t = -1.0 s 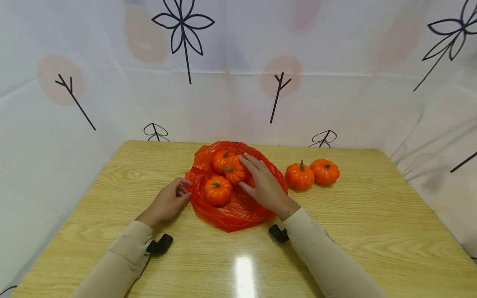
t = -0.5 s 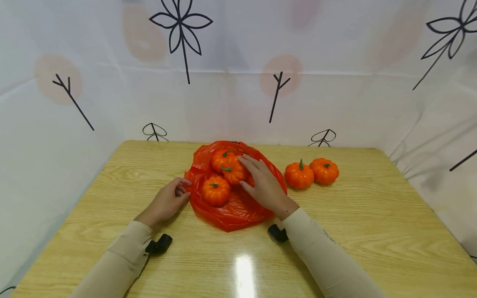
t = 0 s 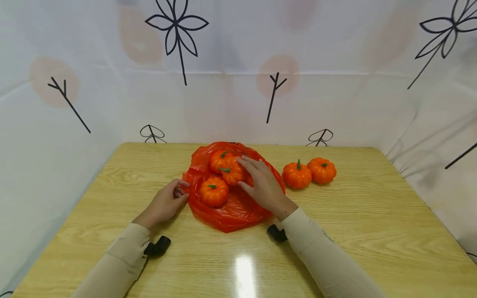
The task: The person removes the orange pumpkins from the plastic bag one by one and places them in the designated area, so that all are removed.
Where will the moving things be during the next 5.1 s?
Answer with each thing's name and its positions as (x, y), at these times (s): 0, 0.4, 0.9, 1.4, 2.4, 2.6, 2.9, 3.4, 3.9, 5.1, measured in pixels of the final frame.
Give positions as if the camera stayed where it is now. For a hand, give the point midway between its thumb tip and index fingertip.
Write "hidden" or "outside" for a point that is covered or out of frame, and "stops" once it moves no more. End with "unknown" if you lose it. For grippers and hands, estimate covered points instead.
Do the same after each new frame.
small orange pumpkin: (233, 171) (233, 167) (238, 168) (245, 169) (264, 171) (271, 168) (282, 163) (302, 155) (321, 150) (351, 157)
right hand: (244, 171) (245, 170) (250, 172) (257, 174) (278, 176) (286, 172) (297, 168) (317, 160) (337, 153) (368, 157)

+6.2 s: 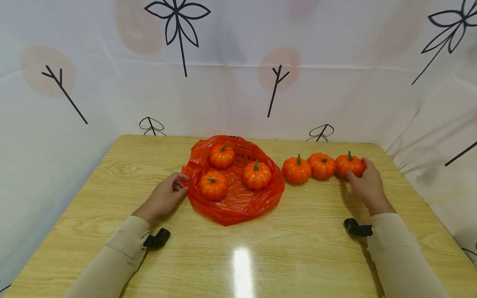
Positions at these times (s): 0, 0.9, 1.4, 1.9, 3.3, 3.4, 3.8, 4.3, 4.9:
right hand: (365, 163) (370, 158) (340, 156) (303, 164) (259, 176) (259, 177) (262, 177) (261, 182) (262, 183)

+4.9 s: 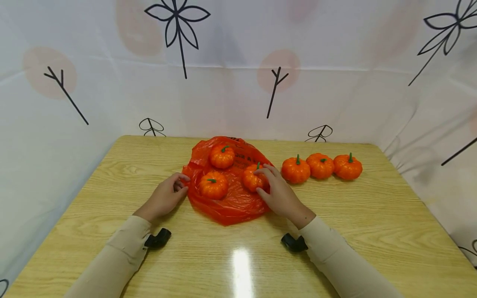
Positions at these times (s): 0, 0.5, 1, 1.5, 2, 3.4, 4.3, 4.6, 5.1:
small orange pumpkin: (255, 178) (256, 178) (256, 173) (256, 170) (260, 172) (281, 174) (295, 180) (298, 180) (298, 181)
right hand: (262, 183) (262, 183) (264, 178) (265, 179) (270, 180) (292, 182) (305, 187) (309, 186) (309, 187)

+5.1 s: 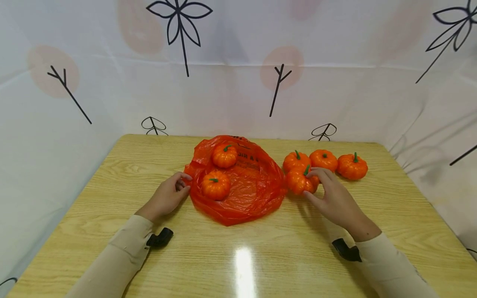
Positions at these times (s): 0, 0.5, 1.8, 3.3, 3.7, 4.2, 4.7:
small orange pumpkin: (302, 180) (307, 181) (317, 178) stops
right hand: (313, 187) (318, 185) (329, 182) (282, 183) (272, 181) (262, 180) (251, 180)

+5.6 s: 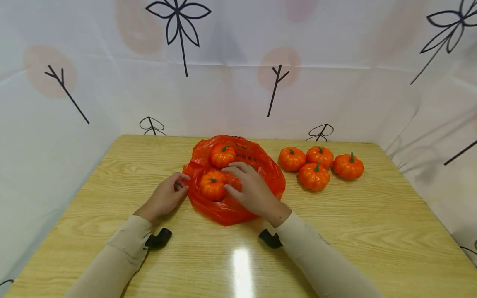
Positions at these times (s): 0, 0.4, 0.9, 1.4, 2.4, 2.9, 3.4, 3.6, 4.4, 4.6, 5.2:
small orange pumpkin: (214, 185) (214, 185) (214, 185) (214, 186) (215, 188) (219, 182) (225, 180) (228, 180) (240, 180) (243, 180) (257, 179)
right hand: (230, 180) (223, 184) (221, 190) (221, 193) (225, 196) (231, 190) (237, 189) (239, 190) (251, 189) (255, 189) (268, 188)

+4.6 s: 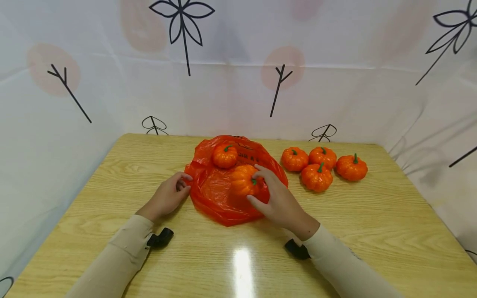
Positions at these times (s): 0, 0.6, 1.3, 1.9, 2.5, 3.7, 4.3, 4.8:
small orange pumpkin: (245, 180) (259, 179) (274, 178) (291, 168) (303, 163) (303, 168) (297, 173) (298, 175)
right hand: (258, 189) (270, 188) (286, 185) (302, 173) (316, 167) (313, 170) (306, 174) (306, 175)

